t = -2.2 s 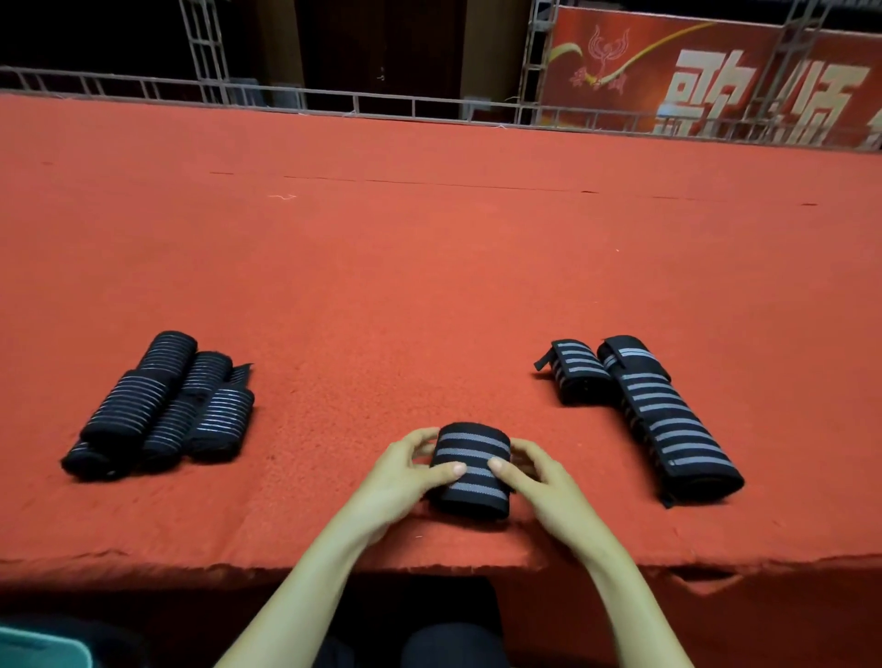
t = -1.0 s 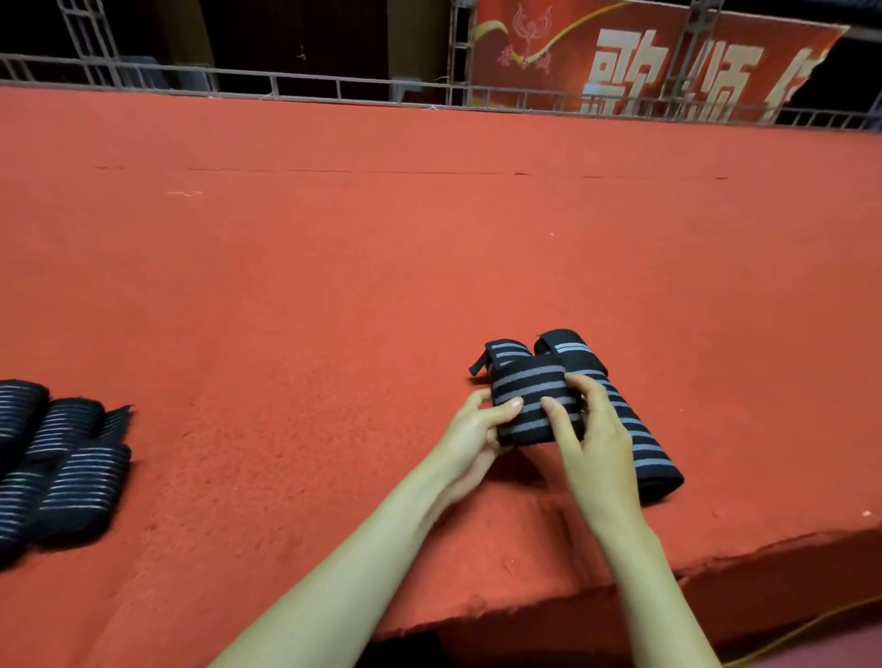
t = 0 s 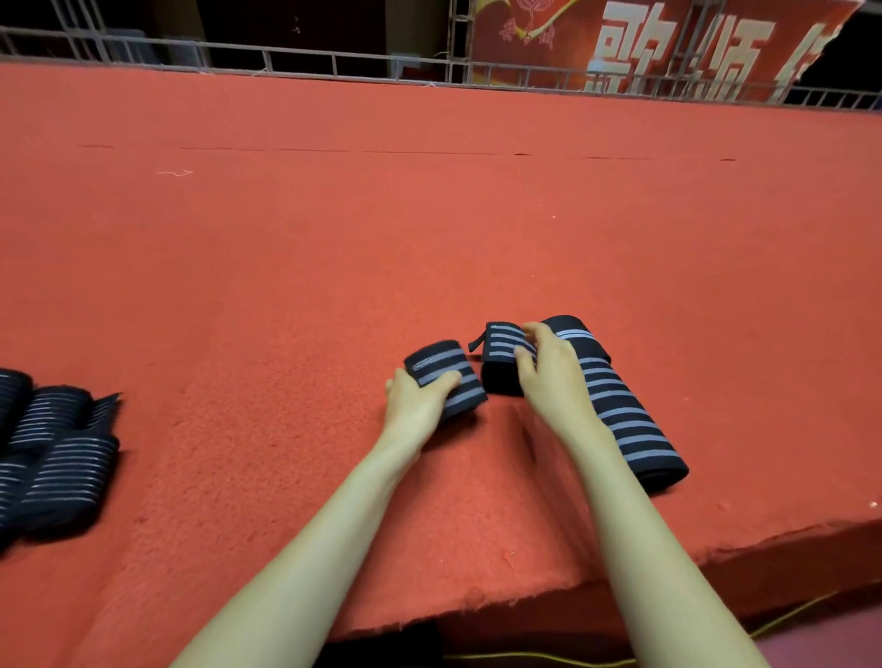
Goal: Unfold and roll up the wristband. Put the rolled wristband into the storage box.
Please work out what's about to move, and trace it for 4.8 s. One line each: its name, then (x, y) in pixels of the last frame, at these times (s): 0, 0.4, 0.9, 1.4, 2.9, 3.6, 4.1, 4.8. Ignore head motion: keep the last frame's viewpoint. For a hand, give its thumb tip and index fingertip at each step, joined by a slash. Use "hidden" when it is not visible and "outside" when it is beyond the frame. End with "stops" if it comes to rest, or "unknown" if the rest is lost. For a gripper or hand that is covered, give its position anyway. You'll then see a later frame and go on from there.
rolled black wristband with wide grey stripes: (445, 379) (400, 381) (384, 419) (379, 440) outside outside outside outside
rolled black wristband with wide grey stripes: (507, 358) (482, 364) (447, 418) (436, 442) outside outside outside outside
left hand: (465, 371)/(439, 370) (405, 367)/(400, 365) (377, 450)/(365, 404) (372, 490)/(370, 429) outside outside outside outside
right hand: (520, 346)/(521, 329) (482, 334)/(495, 323) (434, 436)/(444, 363) (439, 475)/(410, 393) outside outside outside outside

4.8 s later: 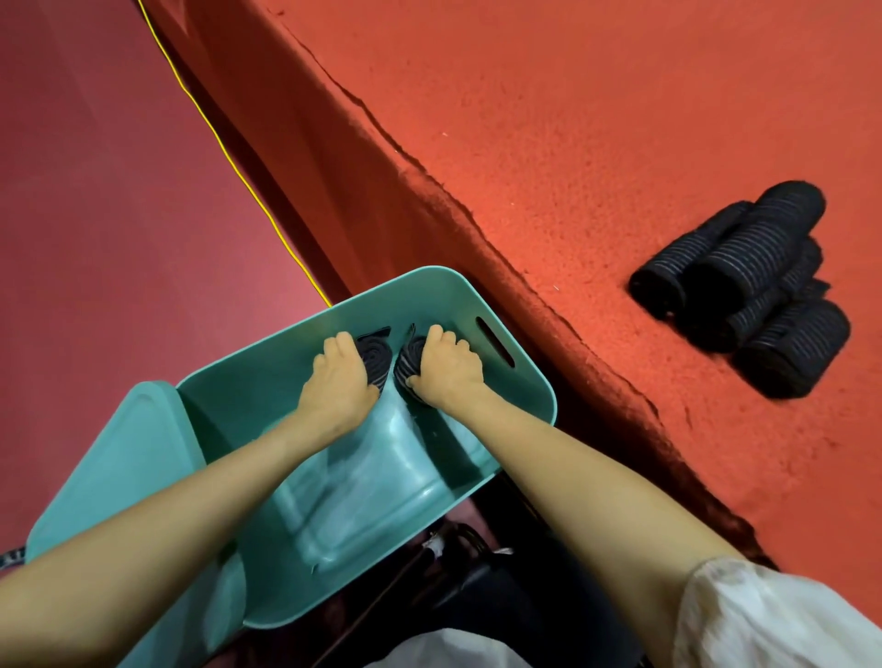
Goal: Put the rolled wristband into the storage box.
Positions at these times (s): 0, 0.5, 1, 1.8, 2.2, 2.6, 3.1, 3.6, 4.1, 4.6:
rolled black wristband with wide grey stripes: (371, 362) (392, 372) (393, 370) (397, 364) (388, 368) stops
rolled black wristband with wide grey stripes: (412, 366) (426, 369) (433, 369) (439, 381) (443, 381) stops
left hand: (367, 382)/(352, 358) (392, 392)/(372, 350) (364, 394)/(359, 370) (403, 393)/(391, 354) (635, 421)/(651, 358) outside outside outside outside outside
right hand: (407, 376)/(435, 340) (410, 382)/(435, 342) (424, 379)/(446, 340) (446, 380)/(449, 336) (755, 475)/(761, 409) outside outside outside outside outside

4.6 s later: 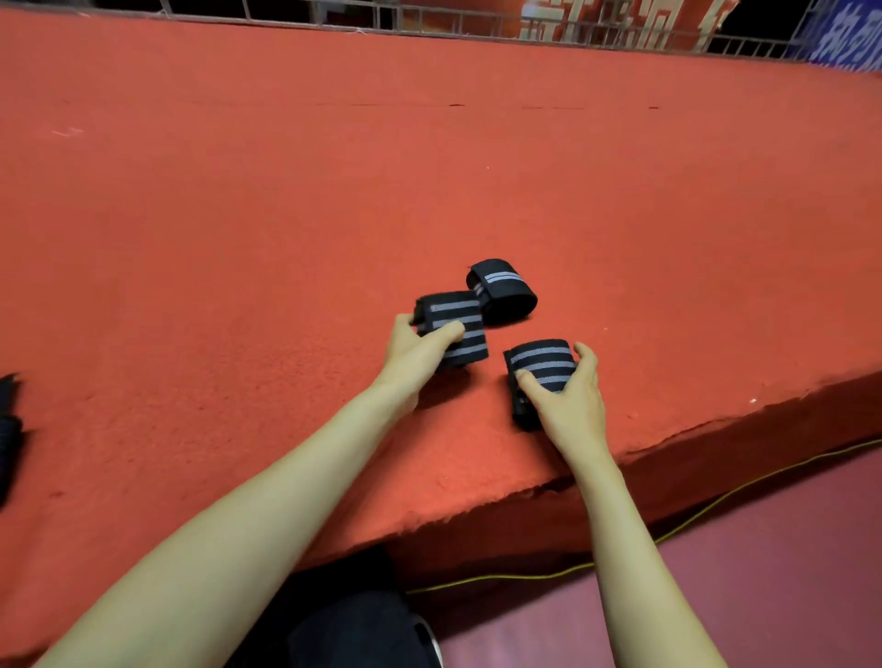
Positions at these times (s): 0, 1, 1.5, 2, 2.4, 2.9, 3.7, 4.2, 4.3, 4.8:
rolled black wristband with wide grey stripes: (452, 328) (370, 408) (282, 445) outside outside outside outside outside outside outside
rolled black wristband with wide grey stripes: (542, 376) (434, 418) (386, 434) outside outside outside outside outside outside outside
left hand: (460, 329)/(435, 319) (378, 444)/(377, 376) (295, 464)/(294, 406) outside outside outside outside outside outside outside
right hand: (516, 369)/(572, 340) (444, 455)/(411, 337) (382, 457)/(381, 338) outside outside outside outside outside outside outside

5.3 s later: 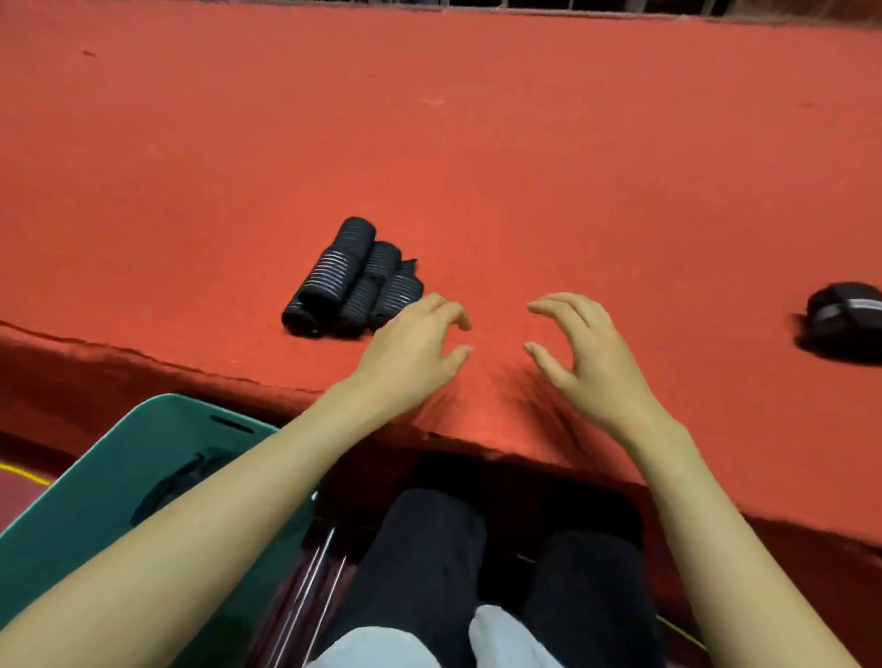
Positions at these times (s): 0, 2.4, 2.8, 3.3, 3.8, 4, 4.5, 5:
rolled black wristband with a pale central double stripe: (845, 322) (609, 365) (488, 360) (247, 426) (150, 534) (182, 580) (181, 595) (173, 588)
left hand: (471, 347)/(469, 325) (591, 397)/(623, 339) (476, 395)/(484, 338) (233, 467)/(226, 404) (137, 579)/(137, 511) (115, 604)/(104, 549) (94, 585)/(82, 562) (63, 610)/(80, 565)
right hand: (531, 343)/(531, 312) (617, 403)/(615, 298) (500, 394)/(500, 330) (261, 450)/(231, 384) (151, 553)/(143, 504) (163, 591)/(166, 536) (147, 613)/(157, 544) (162, 611)/(145, 552)

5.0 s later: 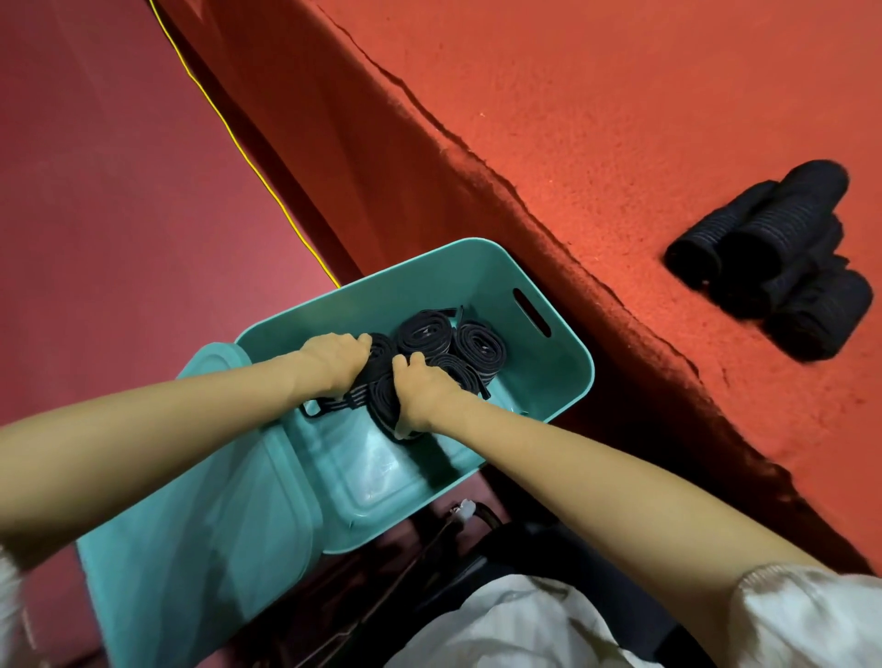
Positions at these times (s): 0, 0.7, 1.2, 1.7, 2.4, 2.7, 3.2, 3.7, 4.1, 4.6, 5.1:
small black wristband roll with thin stripes: (773, 234) (773, 234) (773, 234) (789, 237) (822, 268) (797, 287) (537, 343) (459, 413) (474, 425) (483, 424) (488, 427)
small black wristband roll with thin stripes: (821, 313) (821, 313) (821, 313) (810, 318) (855, 321) outside (633, 340) (515, 394) (508, 405) stops
left hand: (336, 370)/(354, 342) (465, 337)/(457, 308) (773, 321)/(774, 300) (799, 238)/(770, 209) (795, 303)/(820, 246) (799, 325)/(806, 248) (538, 376)/(566, 304) (456, 425)/(465, 386) (471, 440)/(476, 397) (461, 417)/(485, 406) (439, 444)/(469, 417)
right hand: (398, 428)/(401, 369) (520, 335)/(517, 298) (855, 345)/(869, 314) (842, 303)/(874, 301) (826, 335)/outside (857, 343)/outside (629, 369)/(638, 275) (508, 401)/(508, 356) (503, 414)/(509, 388) (515, 414)/(516, 395) (513, 399)/(514, 386)

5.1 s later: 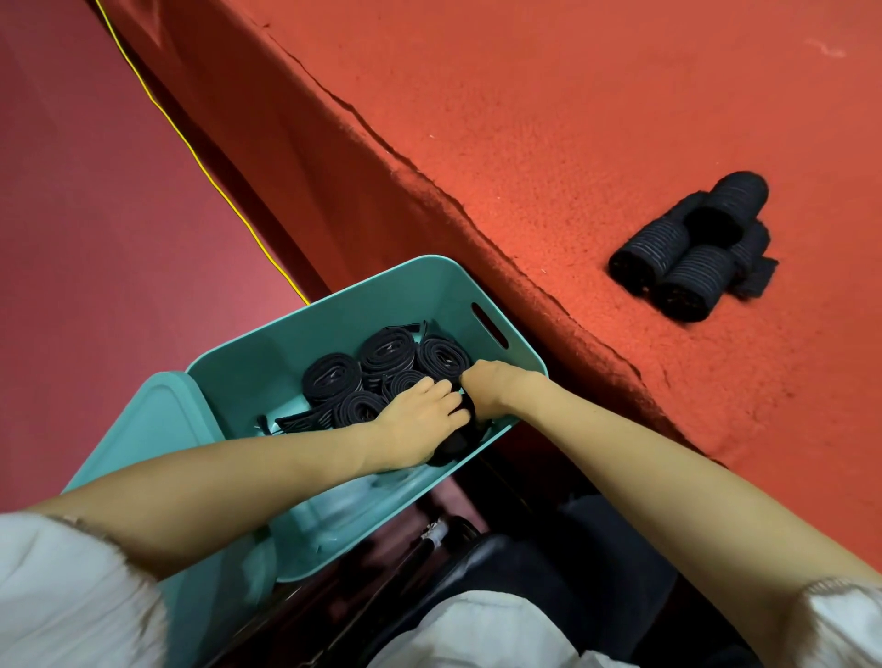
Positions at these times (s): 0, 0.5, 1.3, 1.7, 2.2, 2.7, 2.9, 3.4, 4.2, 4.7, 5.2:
small black wristband roll with thin stripes: (648, 255) (648, 255) (648, 255) (648, 255) (659, 253) (654, 279) (665, 293) (510, 300) (389, 451) (391, 474) (392, 475)
small black wristband roll with thin stripes: (693, 282) (693, 282) (693, 282) (693, 282) (689, 285) (699, 305) (706, 323) (613, 308) (435, 440) (425, 448) (428, 452)
left hand: (405, 460)/(433, 432) (405, 454)/(442, 428) (436, 385)/(433, 353) (606, 311)/(609, 292) (670, 241)/(644, 213) (647, 297)/(679, 237) (656, 319)/(689, 266) (516, 323)/(515, 268) (396, 466)/(390, 415) (395, 501)/(387, 440) (375, 494)/(384, 445)
right hand: (476, 411)/(478, 398) (481, 393)/(476, 388) (507, 370)/(493, 330) (687, 337)/(685, 303) (722, 295)/(746, 280) (695, 324)/(756, 257) (691, 351)/(717, 270) (606, 333)/(625, 279) (441, 444)/(433, 411) (424, 469)/(414, 422) (425, 433)/(413, 419)

